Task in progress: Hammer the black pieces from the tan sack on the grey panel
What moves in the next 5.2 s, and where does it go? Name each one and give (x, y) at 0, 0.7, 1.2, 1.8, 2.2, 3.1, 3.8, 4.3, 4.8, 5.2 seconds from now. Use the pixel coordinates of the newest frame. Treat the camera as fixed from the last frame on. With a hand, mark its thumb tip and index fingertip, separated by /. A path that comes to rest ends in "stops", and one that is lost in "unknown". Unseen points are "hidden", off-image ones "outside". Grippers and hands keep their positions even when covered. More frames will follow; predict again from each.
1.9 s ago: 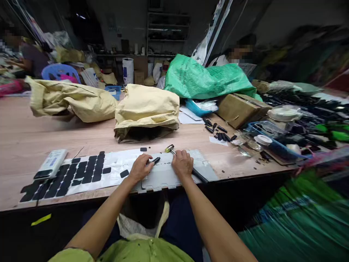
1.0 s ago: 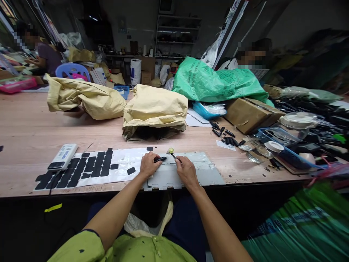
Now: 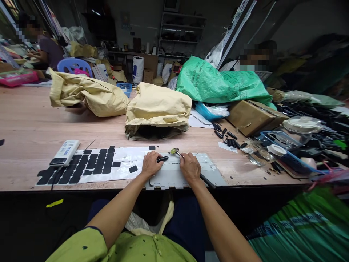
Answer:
yellow-faced hammer with black handle: (190, 166) (191, 165) (191, 166) (191, 165) (191, 166) (182, 162) (176, 163) (192, 167) stops
small black oblong piece: hidden hidden hidden hidden (161, 152) (164, 157) (164, 157) (166, 154) (167, 182) hidden
left hand: (162, 161)/(162, 159) (162, 160)/(162, 167) (166, 186)/(167, 180) (153, 137)/(151, 137) (159, 154)/(158, 153) (164, 158)/(164, 156) (164, 158)/(164, 157) (162, 153)/(160, 160) (163, 177)/(163, 180) (165, 187)/(164, 179)
right hand: (182, 157)/(180, 155) (182, 157)/(182, 155) (182, 157)/(182, 155) (182, 157)/(182, 155) (182, 157)/(182, 155) (181, 159)/(178, 155) (176, 160)/(173, 157) (184, 158)/(183, 155) stops

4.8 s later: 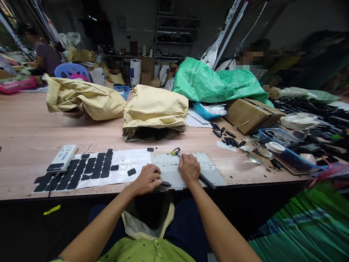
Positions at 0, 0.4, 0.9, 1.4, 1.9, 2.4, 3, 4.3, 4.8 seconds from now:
yellow-faced hammer with black handle: (191, 167) (191, 168) (191, 167) (190, 168) (190, 167) (181, 162) (174, 165) (191, 167) (191, 168)
small black oblong piece: hidden hidden hidden hidden (163, 160) (163, 159) (162, 160) (165, 205) hidden
left hand: (162, 179)/(161, 183) (164, 190)/(163, 181) unknown
right hand: (181, 159)/(181, 156) (181, 159)/(182, 157) (182, 159)/(182, 157) (182, 159)/(182, 156) (181, 159)/(182, 156) (181, 160)/(178, 158) (174, 163)/(170, 160) (182, 158)/(182, 156) (182, 158)/(182, 156)

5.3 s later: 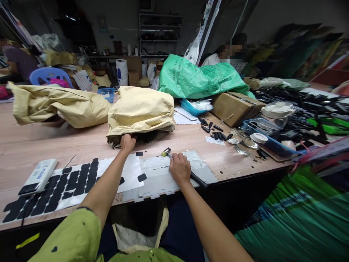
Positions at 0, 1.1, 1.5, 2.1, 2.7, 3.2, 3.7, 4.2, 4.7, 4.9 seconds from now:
yellow-faced hammer with black handle: (182, 167) (171, 166) (166, 169) (181, 169) (181, 167) (181, 168) (181, 167) (181, 167) (169, 164) (166, 167)
small black oblong piece: hidden (153, 164) (153, 164) (155, 162) (159, 194) hidden hidden hidden hidden hidden
left hand: (137, 139)/(135, 140) (153, 167)/(153, 164) (153, 167)/(152, 165) (151, 162)/(151, 167) (154, 191)/(154, 195) (145, 170)/(145, 166) (133, 142)/(130, 145) (152, 166)/(150, 165) stops
right hand: (172, 159)/(172, 157) (170, 165)/(167, 161) (164, 168)/(161, 163) (172, 159)/(171, 155) (171, 159)/(171, 155) (172, 159)/(171, 155) (172, 158)/(171, 155) (171, 159)/(171, 154) (168, 161)/(165, 158) (165, 165)/(162, 162)

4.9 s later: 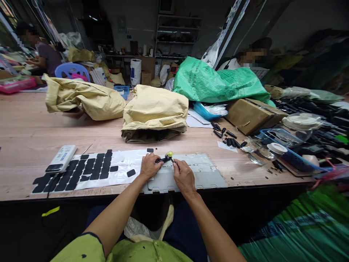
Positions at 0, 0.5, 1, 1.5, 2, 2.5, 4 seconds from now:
yellow-faced hammer with black handle: (177, 165) (174, 165) (191, 168) (191, 167) (191, 167) (191, 166) (175, 164)
small black oblong piece: (162, 160) (162, 160) (165, 158) (166, 200) hidden hidden hidden
left hand: (162, 162)/(161, 160) (162, 163)/(161, 161) (160, 157)/(160, 163) (159, 195)/(159, 198) (146, 142)/(145, 141) (141, 137)/(138, 138) (161, 162)/(161, 160)
right hand: (176, 163)/(172, 160) (173, 162)/(170, 159) (182, 157)/(182, 154) (182, 157)/(182, 153) (182, 157)/(182, 154) (183, 157)/(182, 154) (173, 162)/(170, 159)

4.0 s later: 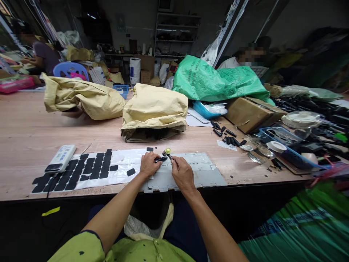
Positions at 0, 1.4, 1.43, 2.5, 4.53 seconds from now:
yellow-faced hammer with black handle: (175, 163) (188, 165) stops
left hand: (161, 162)/(161, 159) (158, 155)/(158, 163) (158, 155)/(158, 163) (170, 155)/(166, 158) (158, 139)/(156, 136)
right hand: (173, 161)/(170, 158) (179, 156)/(179, 153) stops

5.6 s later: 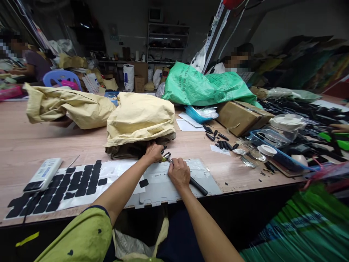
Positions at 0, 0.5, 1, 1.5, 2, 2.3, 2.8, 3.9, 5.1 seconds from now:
yellow-faced hammer with black handle: (183, 173) (182, 172) (182, 174) (173, 177) (166, 182) (181, 176) (182, 176) (183, 176) (172, 179)
small black oblong piece: hidden hidden hidden hidden hidden hidden hidden (144, 157) (155, 170)
bunch of black oblong pieces: (161, 149) (149, 155) stops
left hand: (163, 156)/(162, 154) (154, 176)/(157, 171) (154, 175)/(154, 171) (154, 173)/(154, 170) (154, 173)/(155, 170) (154, 172)/(154, 170) (152, 175)/(153, 178) (143, 160)/(141, 160) (154, 173)/(154, 170)
right hand: (172, 164)/(172, 161) (172, 164)/(172, 161) (179, 170)/(177, 170) (172, 178)/(168, 169) (167, 182)/(162, 174) (176, 171)/(174, 166) (176, 170)/(176, 165) (176, 170)/(176, 166) (171, 180)/(168, 172)

